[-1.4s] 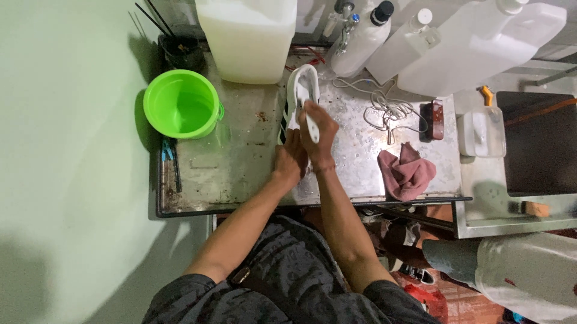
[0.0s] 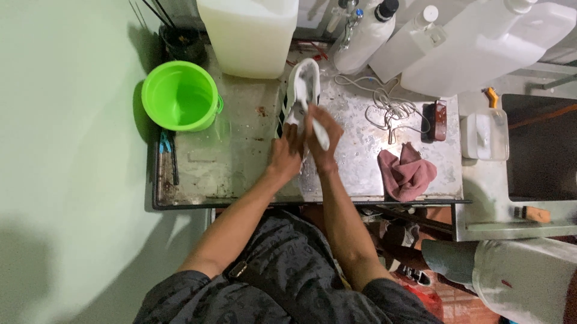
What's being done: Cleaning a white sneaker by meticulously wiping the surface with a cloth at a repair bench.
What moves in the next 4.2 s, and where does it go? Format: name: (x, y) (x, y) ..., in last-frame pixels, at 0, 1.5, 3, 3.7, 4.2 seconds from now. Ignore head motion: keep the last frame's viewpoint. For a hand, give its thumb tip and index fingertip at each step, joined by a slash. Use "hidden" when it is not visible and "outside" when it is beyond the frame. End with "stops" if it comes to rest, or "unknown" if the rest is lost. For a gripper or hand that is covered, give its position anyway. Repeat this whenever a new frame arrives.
white cleaning brush: (317, 129) (313, 113) (305, 114) (304, 118) (299, 136)
left hand: (305, 143)/(302, 141) (299, 148)/(306, 132) (288, 153)/(302, 133) (291, 152)/(299, 134) (288, 148)/(300, 134)
right hand: (305, 116)/(306, 111) (303, 105)/(305, 98) (298, 104)/(298, 98) (297, 108)/(297, 102) (292, 123)/(293, 117)

